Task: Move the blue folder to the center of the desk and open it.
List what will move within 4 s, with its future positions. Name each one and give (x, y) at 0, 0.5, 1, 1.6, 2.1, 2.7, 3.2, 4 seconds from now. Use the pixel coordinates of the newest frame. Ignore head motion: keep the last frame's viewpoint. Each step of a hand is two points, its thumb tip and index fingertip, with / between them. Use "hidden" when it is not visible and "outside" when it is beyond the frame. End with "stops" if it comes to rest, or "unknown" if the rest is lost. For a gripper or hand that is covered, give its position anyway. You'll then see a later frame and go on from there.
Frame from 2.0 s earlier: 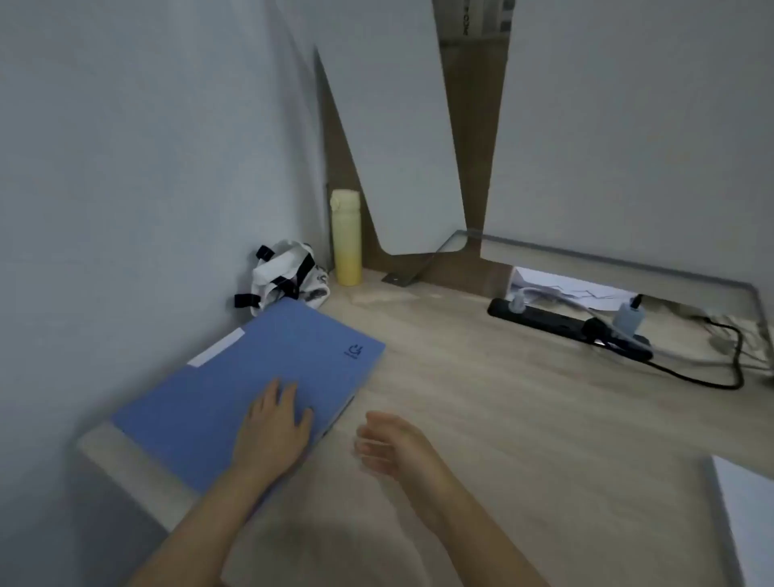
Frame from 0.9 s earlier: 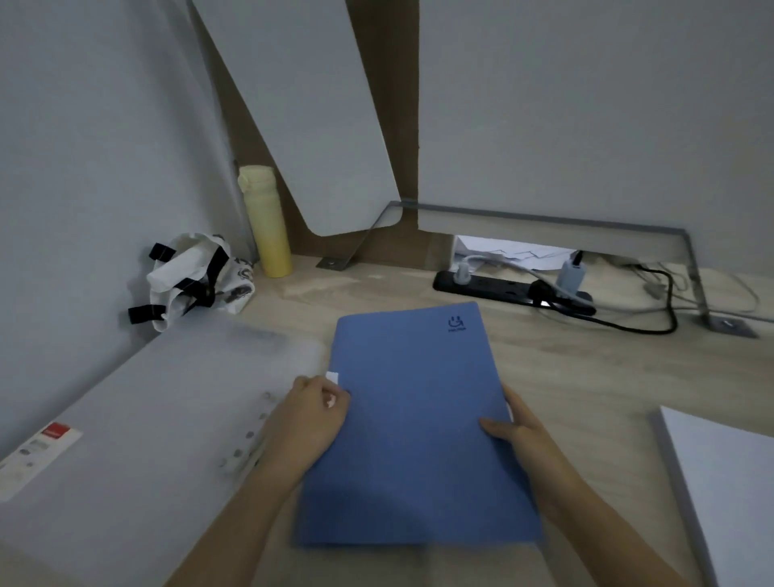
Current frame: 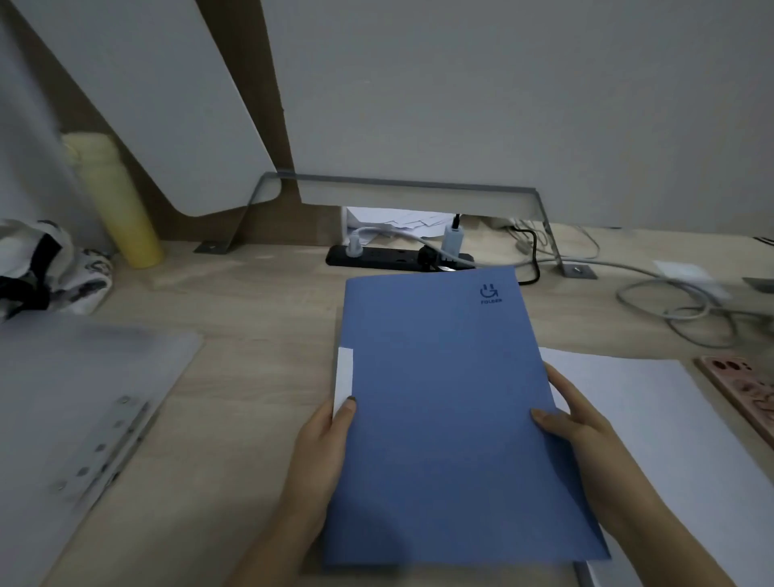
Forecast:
blue folder: (447, 411) (461, 424) (452, 430) (430, 425) (355, 416) (316, 429) (338, 427) (332, 443)
white plastic clip strip: (345, 375) (315, 392) (306, 370) (292, 366) hidden hidden hidden hidden
left hand: (352, 398)/(371, 399) (307, 394)/(323, 395) (310, 381)/(275, 360) (350, 398)/(356, 387) (175, 357)/(252, 351) (111, 404)/(69, 359) (345, 404)/(338, 355) (374, 424)/(348, 360)
right hand: (528, 411)/(521, 360) (541, 420)/(528, 367) (526, 428)/(512, 379) (516, 358)/(462, 361) (313, 407)/(321, 372) (280, 460)/(314, 390) (339, 425)/(340, 430) (473, 429)/(476, 398)

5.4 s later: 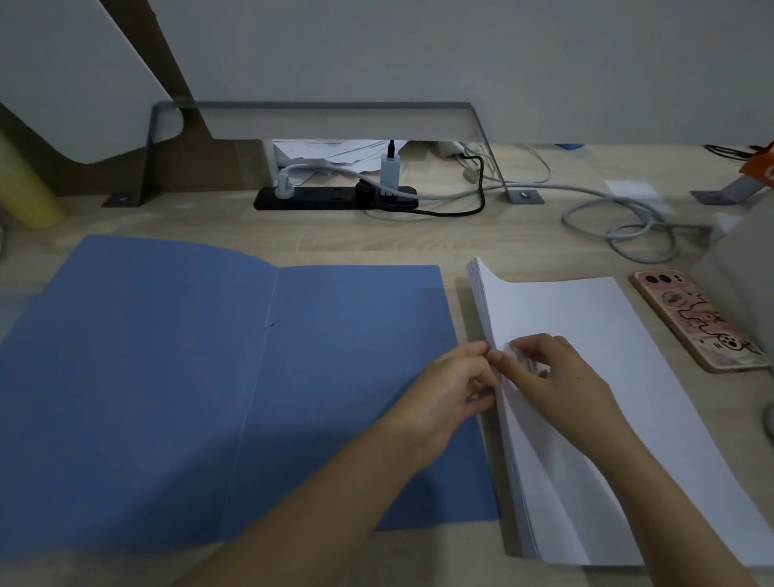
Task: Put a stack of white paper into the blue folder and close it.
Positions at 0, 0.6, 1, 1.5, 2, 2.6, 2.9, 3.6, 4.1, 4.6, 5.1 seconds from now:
blue folder: (252, 393) (252, 393) (252, 393) (252, 393) (252, 393) (252, 393) (227, 379) (234, 340) (242, 326) (253, 320) (389, 370)
stack of white paper: (599, 418) (602, 413) (605, 412) (596, 413) (440, 369) (361, 373) (360, 376) (359, 380) (366, 382) (367, 380) hidden
left hand: (490, 385)/(511, 351) (503, 382)/(488, 349) (518, 360)/(516, 364) (506, 393)/(504, 359) (344, 355)/(353, 328) (190, 494)/(220, 508) (153, 523)/(154, 563) (226, 476)/(188, 525) (219, 475)/(195, 523) (216, 476)/(233, 490) (277, 494)/(268, 413)
right hand: (494, 350)/(509, 337) (507, 350)/(508, 342) (512, 340)/(509, 341) (532, 348)/(528, 330) (508, 393)/(492, 383) (416, 381)/(412, 364) (414, 386)/(409, 371) (409, 390)/(407, 393) (418, 393)/(420, 398) (416, 388)/(421, 395) (477, 333)/(394, 386)

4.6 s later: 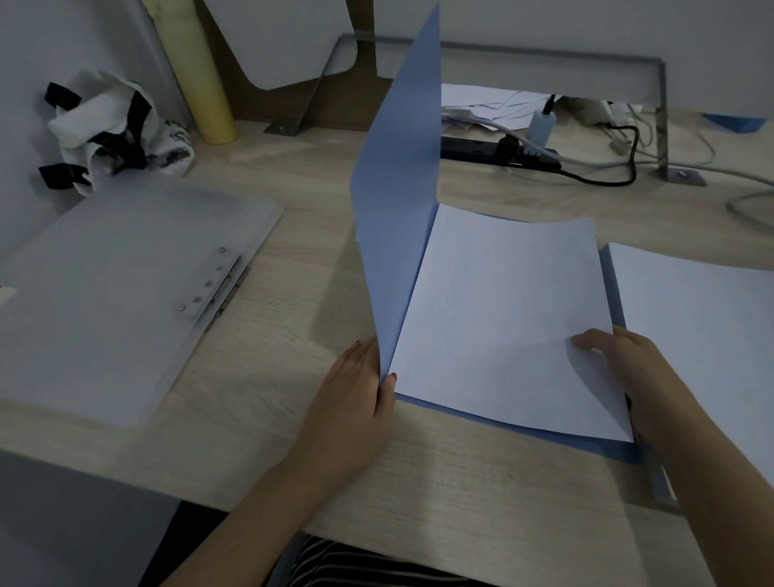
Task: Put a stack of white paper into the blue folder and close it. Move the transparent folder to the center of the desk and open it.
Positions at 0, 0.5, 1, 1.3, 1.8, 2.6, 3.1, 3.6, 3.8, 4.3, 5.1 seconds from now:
blue folder: (405, 248) (523, 319) (518, 316) (488, 299) (482, 284) (498, 285) (513, 256) (467, 255) (418, 264) (345, 285) (324, 236)
white plastic clip strip: hidden (339, 215) (339, 215) (339, 215) (339, 215) (339, 215) (364, 218) (355, 231) (325, 234) (279, 253) (279, 253)
transparent folder with metal clips: (118, 290) (118, 290) (118, 290) (118, 290) (118, 290) (118, 290) (118, 290) (118, 290) (118, 290) (118, 290) (109, 304)
left hand: (393, 362)/(409, 376) (453, 386)/(433, 324) (429, 320)/(436, 314) (397, 313)/(409, 303) (355, 260)/(395, 269) (384, 249)/(375, 285) (394, 221)/(365, 252) (369, 231)/(388, 242) (350, 242)/(339, 238) (341, 278)/(308, 244) (111, 240)/(37, 245)
right hand: (568, 334)/(568, 342) (657, 289)/(549, 326) (649, 294)/(570, 314) (570, 296)/(556, 302) (560, 307)/(539, 290) (578, 300)/(559, 272) (593, 284)/(580, 250) (531, 281)/(527, 248) (474, 290)/(471, 267) (461, 303)/(450, 272) (198, 296)/(198, 291)

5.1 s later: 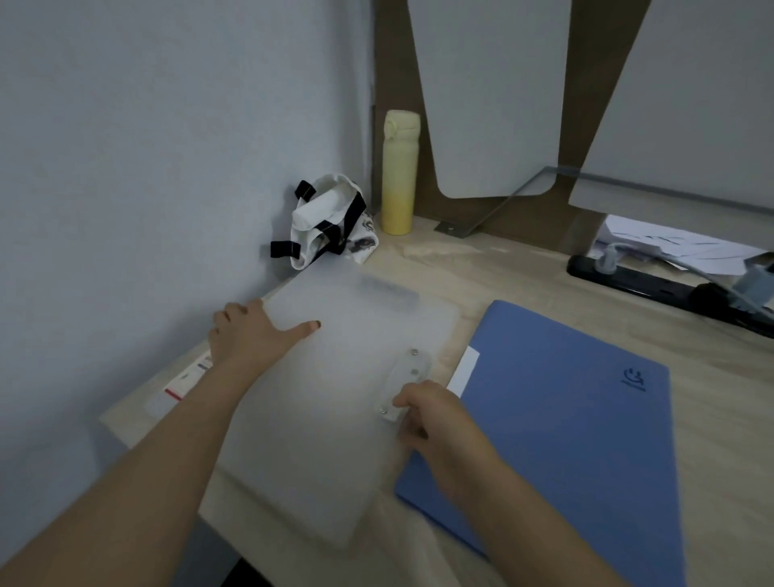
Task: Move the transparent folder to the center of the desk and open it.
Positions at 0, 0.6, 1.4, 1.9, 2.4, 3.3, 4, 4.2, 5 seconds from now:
transparent folder with metal clips: (321, 393) (479, 391) (745, 483) (549, 422) (509, 424) (522, 428) (513, 441) stops
left hand: (318, 320)/(257, 309) (408, 303)/(390, 287) (675, 346)/(665, 360) (492, 230)/(500, 249) (342, 335)/(360, 354) (402, 278)/(395, 302) (636, 392)/(590, 342) (635, 397)/(589, 339) (618, 398)/(589, 345)
right hand: (395, 406)/(403, 404) (581, 399)/(599, 356) outside (511, 377)/(507, 328) (541, 425)/(521, 366) (523, 419)/(516, 383) (632, 370)/(639, 338) (629, 367)/(627, 345) outside

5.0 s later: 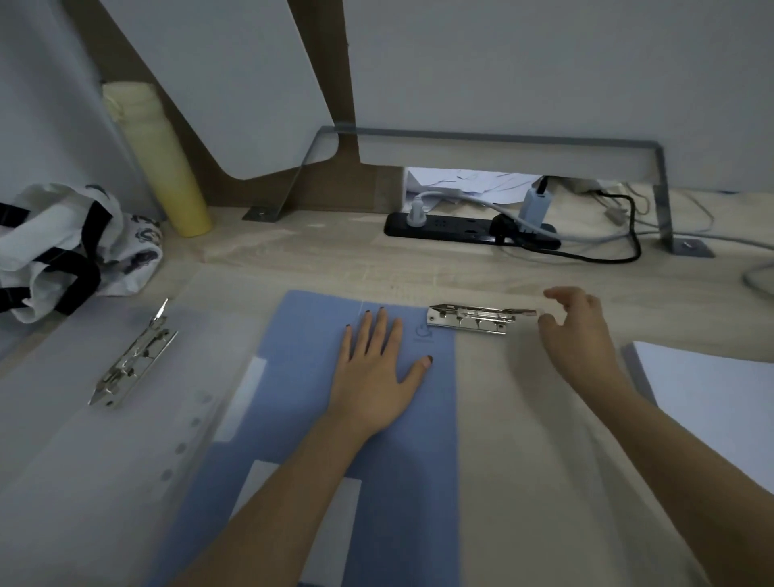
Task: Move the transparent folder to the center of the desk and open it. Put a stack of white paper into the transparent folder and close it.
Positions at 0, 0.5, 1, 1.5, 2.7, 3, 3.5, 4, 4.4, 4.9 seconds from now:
left hand: (424, 356)/(396, 309) (483, 374)/(456, 323) (580, 385)/(560, 341) (757, 493)/(680, 421) (734, 455)/(732, 450) (735, 469)/(740, 462) outside outside outside outside/(697, 445)
right hand: (545, 313)/(547, 288) (602, 421)/(577, 353) (752, 419)/(754, 383) outside (772, 479)/(748, 464) (766, 481)/(742, 470) (752, 480)/(748, 464) (758, 482)/(748, 480) (773, 477)/(758, 483) outside/(750, 465)

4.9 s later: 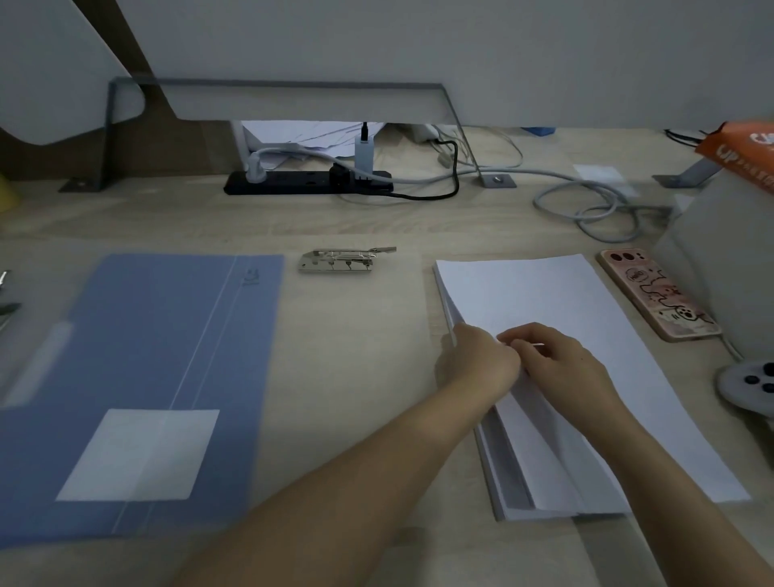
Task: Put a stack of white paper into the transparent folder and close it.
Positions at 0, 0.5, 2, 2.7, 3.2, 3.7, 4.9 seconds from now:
stack of white paper: (574, 375) (496, 347) (333, 393) (322, 390) (330, 389) (330, 385) (333, 392)
left hand: (507, 342)/(472, 330) (400, 299)/(398, 269) (234, 336)/(233, 346) (222, 333)/(201, 341) (227, 334)/(215, 345) (228, 334)/(221, 338) (286, 318)/(273, 279)
right hand: (515, 339)/(497, 333) (553, 267)/(551, 269) (415, 326)/(408, 324) (405, 321)/(397, 318) (405, 321)/(400, 312) (408, 321)/(411, 307) (397, 306)/(398, 310)

